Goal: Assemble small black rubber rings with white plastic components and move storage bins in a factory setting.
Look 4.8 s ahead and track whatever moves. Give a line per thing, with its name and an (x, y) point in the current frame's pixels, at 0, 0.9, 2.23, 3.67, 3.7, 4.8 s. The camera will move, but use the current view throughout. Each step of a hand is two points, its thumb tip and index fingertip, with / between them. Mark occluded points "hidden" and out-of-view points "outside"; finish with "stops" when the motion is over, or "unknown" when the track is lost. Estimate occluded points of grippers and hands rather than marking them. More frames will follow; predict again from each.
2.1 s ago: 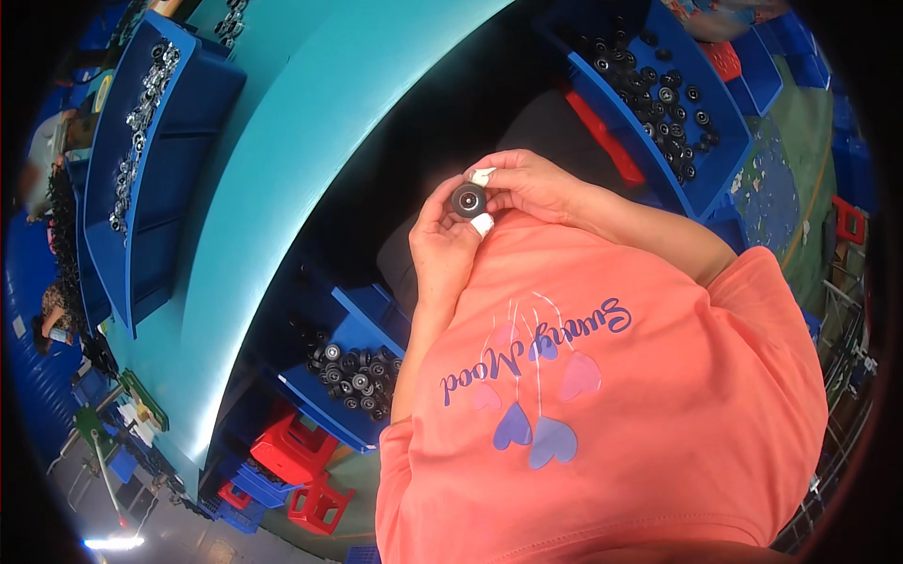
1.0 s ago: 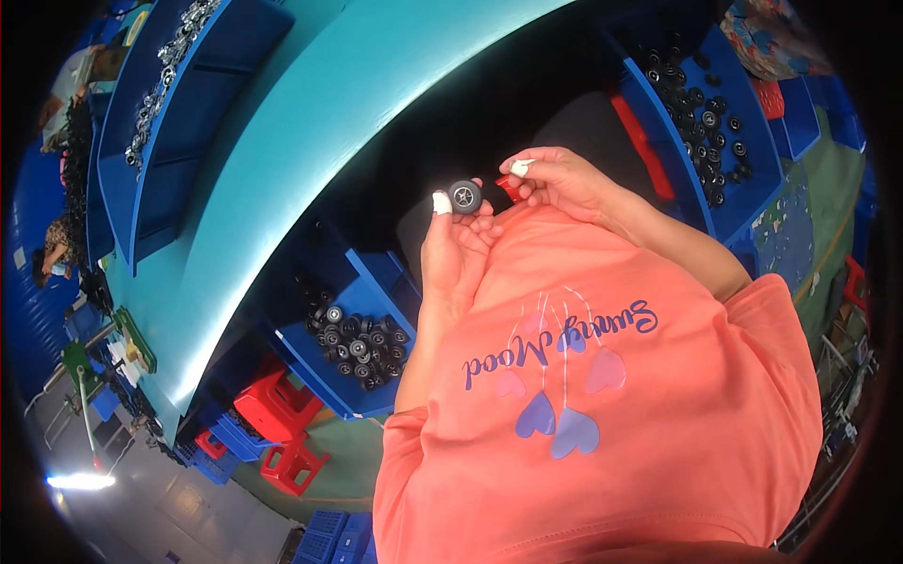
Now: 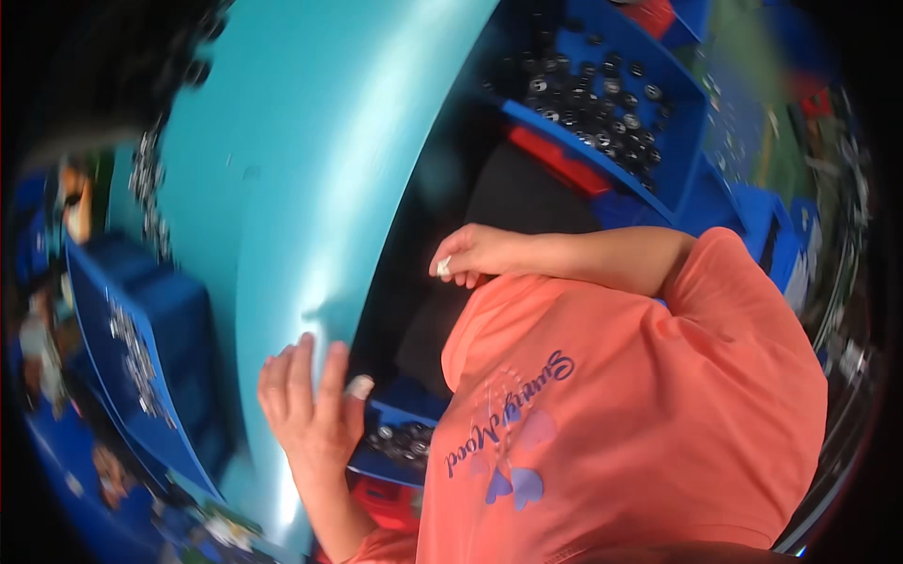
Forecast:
left hand: (355, 381)/(335, 353) (383, 324)/(386, 286) (387, 324)/(386, 288) (367, 314)/(383, 295) (366, 314)/(382, 295) (623, 293)/(645, 248)
right hand: (441, 271)/(435, 278) (398, 332)/(409, 316) (410, 314)/(408, 293) (485, 329)/(478, 306) (487, 329)/(480, 306) (713, 176)/(703, 179)

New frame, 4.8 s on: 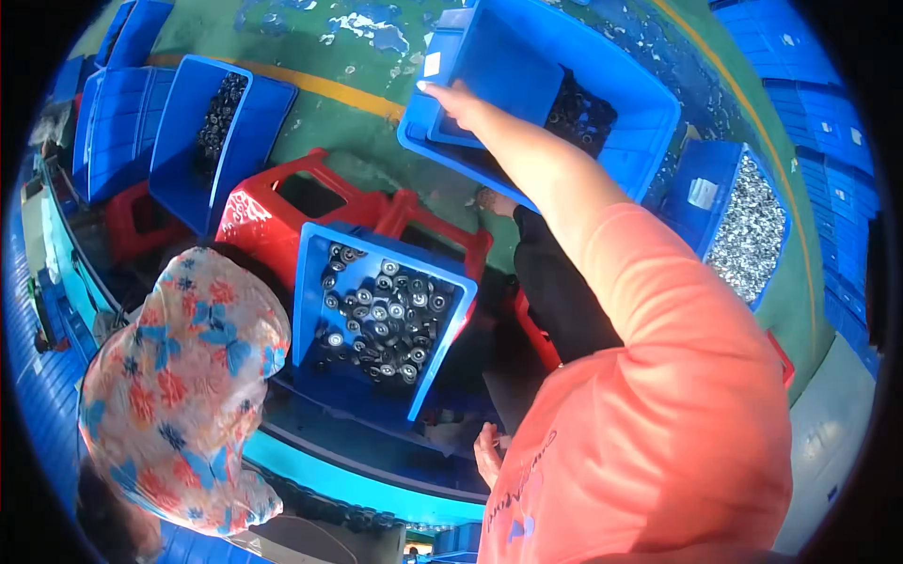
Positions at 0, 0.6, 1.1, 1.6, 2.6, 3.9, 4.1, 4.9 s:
small blue plastic bin: (494, 78) (703, 180) (755, 210) (734, 219) (631, 161) (611, 157) stops
large blue crate with white label: (564, 127) (530, 109) (534, 125) (542, 116) (432, 101) (443, 99) (446, 96) (462, 106)
pile of black rubber rings: (578, 120) (555, 81) (540, 103) (545, 96) (449, 69) (493, 60) (509, 65) (548, 88)
left hand: (513, 440)/(486, 424) (440, 139)/(430, 119) (422, 131)/(396, 118) (417, 97)/(402, 96) (305, 137)/(293, 140) (387, 97)/(370, 98) (413, 81)/(398, 77) (613, 4)/outside
right hand: (422, 90)/(434, 88) (802, 239)/(791, 233) (812, 264)/(802, 264) (777, 257)/(768, 260) (667, 205)/(664, 204) (584, 181)/(586, 193) (601, 181)/(600, 197) (555, 233)/(550, 245)

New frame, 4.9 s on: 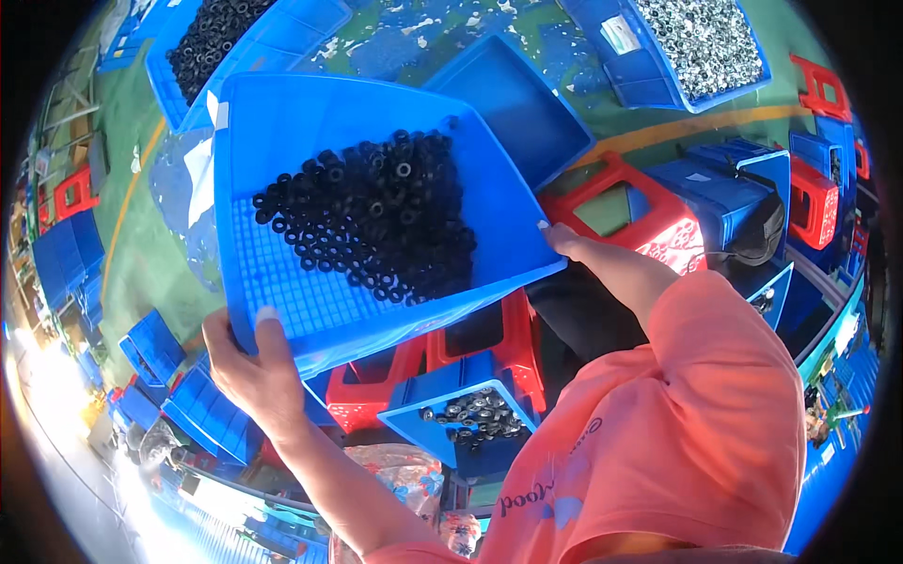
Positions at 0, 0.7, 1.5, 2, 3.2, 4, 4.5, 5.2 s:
large blue crate with white label: (378, 226) (419, 159) (429, 158) (432, 148) (465, 136) (474, 192) (474, 204) (487, 225)
pile of black rubber rings: (378, 214) (432, 164) (446, 146) (463, 144) (529, 105) (541, 138) (576, 138) (591, 153)
left hand: (259, 314)/(245, 319) (537, 92)/(499, 109) (634, 211)/(574, 93) (658, 214)/(633, 119) (383, 113)/(266, 67) (205, 349)/(236, 316) (240, 390)/(249, 349) (251, 421)/(256, 374)
right hand: (539, 231)/(548, 237) (540, 221)/(546, 232) (530, 225)/(533, 236) (496, 248)/(492, 261) (538, 208)/(517, 215) (599, 239)/(576, 240) (601, 232)/(577, 228) (621, 263)/(595, 251)

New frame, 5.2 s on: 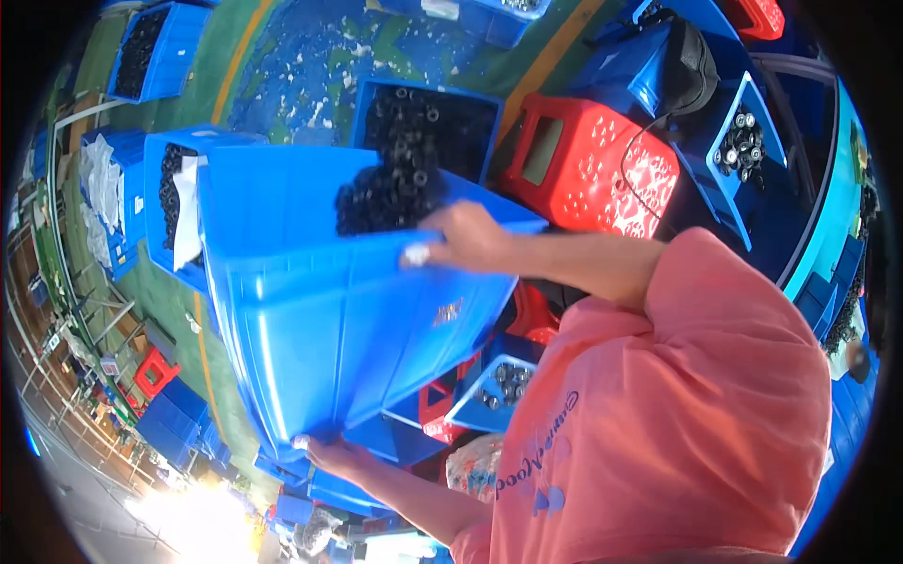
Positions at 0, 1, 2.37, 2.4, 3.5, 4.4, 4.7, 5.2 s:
large blue crate with white label: (353, 279) (352, 289) (355, 280) (351, 280) (351, 281) (345, 303) (350, 304) (353, 314)
pile of black rubber rings: (398, 176) (412, 165) (417, 167) (414, 168) (424, 139) stops
left hand: (295, 441)/(304, 419) (306, 444)/(306, 421) (287, 443)/(289, 420) (283, 441)/(286, 418) (283, 447)/(290, 426) (308, 464)/(315, 447) (308, 462)/(313, 442) (311, 472)/(319, 448)
right hand: (403, 265)/(427, 249) (410, 274)/(433, 254) (411, 271)/(437, 254) (410, 272)/(435, 255) (403, 267)/(427, 254) (411, 303)/(429, 277) (407, 298)/(429, 275) (406, 317)/(430, 289)

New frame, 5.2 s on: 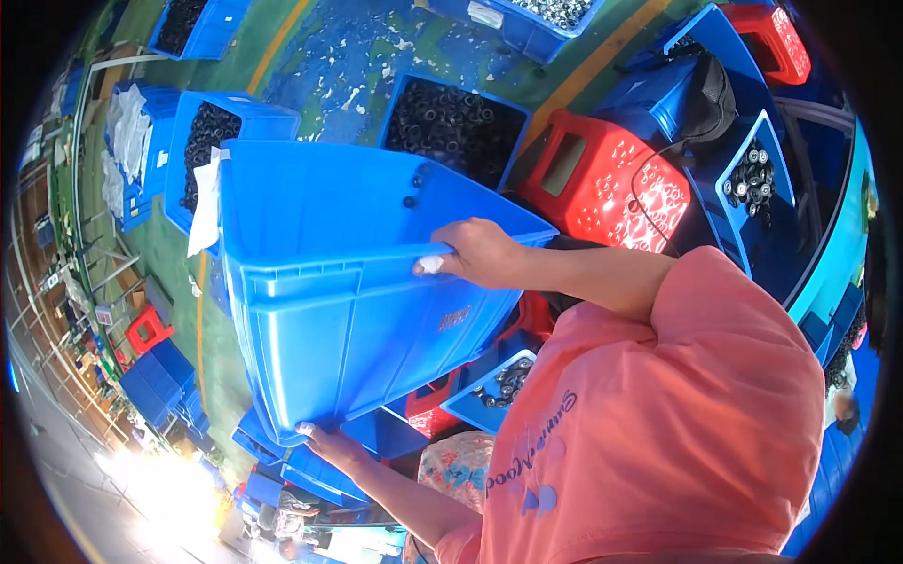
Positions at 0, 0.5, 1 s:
large blue crate with white label: (364, 279) (359, 280) (345, 276)
left hand: (294, 434)/(305, 414) (290, 432)/(297, 416) (285, 430)/(285, 416)
right hand: (418, 280)/(443, 262) (416, 273)/(440, 258) (413, 247)/(433, 244)

